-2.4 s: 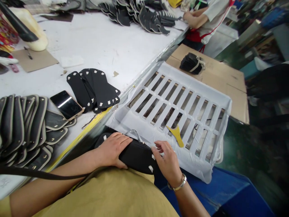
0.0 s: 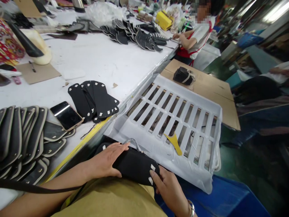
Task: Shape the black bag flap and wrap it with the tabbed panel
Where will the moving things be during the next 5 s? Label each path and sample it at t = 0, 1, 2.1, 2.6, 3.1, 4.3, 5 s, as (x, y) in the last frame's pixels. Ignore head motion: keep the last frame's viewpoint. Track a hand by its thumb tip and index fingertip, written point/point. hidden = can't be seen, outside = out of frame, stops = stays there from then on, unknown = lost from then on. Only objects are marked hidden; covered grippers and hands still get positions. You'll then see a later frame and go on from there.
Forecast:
black bag with tabbed panel: (131, 164) (129, 165) (128, 167) (127, 167) (128, 164) (128, 164) (122, 163)
left hand: (119, 175)/(130, 145) (123, 171)/(138, 162) (142, 187)/(154, 177) (143, 187)/(153, 180) (143, 187)/(151, 179) (124, 174)/(130, 161) (123, 177)/(130, 165)
right hand: (151, 171)/(152, 178) (156, 172)/(161, 186) (157, 179)/(160, 189) (157, 180)/(161, 184) (159, 170)/(154, 162) (142, 183)/(145, 158) (129, 188)/(130, 162)

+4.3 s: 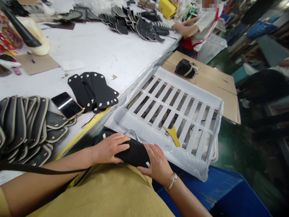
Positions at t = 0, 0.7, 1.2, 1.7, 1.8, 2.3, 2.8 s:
black bag with tabbed panel: (126, 151) (121, 149) (120, 151) (119, 152) (118, 152) (122, 153) (124, 151)
left hand: (123, 160)/(128, 148) (122, 162)/(129, 152) (105, 159)/(109, 142) (99, 162)/(107, 155) (94, 161)/(103, 153) (99, 139)/(104, 134) (102, 136)/(103, 135)
right hand: (140, 168)/(143, 146) (127, 171)/(128, 149) (137, 167)/(138, 152) (131, 172)/(122, 162) (138, 175)/(129, 166) (152, 162)/(153, 152) (154, 155)/(152, 149)

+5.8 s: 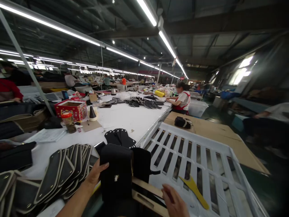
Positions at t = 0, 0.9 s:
black bag with tabbed panel: (120, 176) (112, 165)
left hand: (108, 162)/(109, 151) (111, 155)/(107, 139)

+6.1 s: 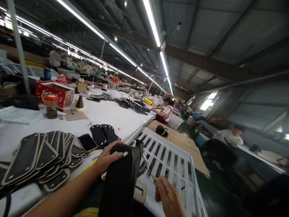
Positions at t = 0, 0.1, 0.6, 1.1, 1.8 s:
black bag with tabbed panel: (120, 180) (122, 183) (128, 186) (141, 181) (141, 175)
left hand: (122, 153)/(124, 146) (127, 155)/(128, 147) (133, 164)/(132, 146) (143, 169)/(140, 174) (141, 157)/(138, 165)

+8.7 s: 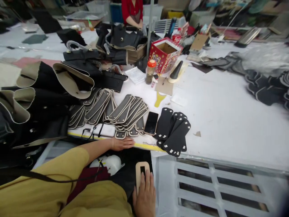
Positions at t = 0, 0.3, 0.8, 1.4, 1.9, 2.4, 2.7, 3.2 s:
white power bank with black cord: (103, 130) (103, 130) (103, 130) (103, 130) (103, 130) (103, 130) (96, 128) (78, 168)
left hand: (124, 147)/(133, 146) (125, 147)/(133, 146) (124, 147)/(133, 146) (124, 148)/(132, 146) (109, 159)/(118, 157) (84, 129)/(86, 126) (77, 132)/(80, 131) (56, 151)/(59, 153)
right hand: (137, 187)/(142, 173) (137, 185)/(141, 172) (137, 184)/(142, 170) (136, 182)/(140, 169) (134, 181)/(142, 170) (122, 152)/(123, 143) (104, 133)/(103, 121) (78, 174)/(81, 164)

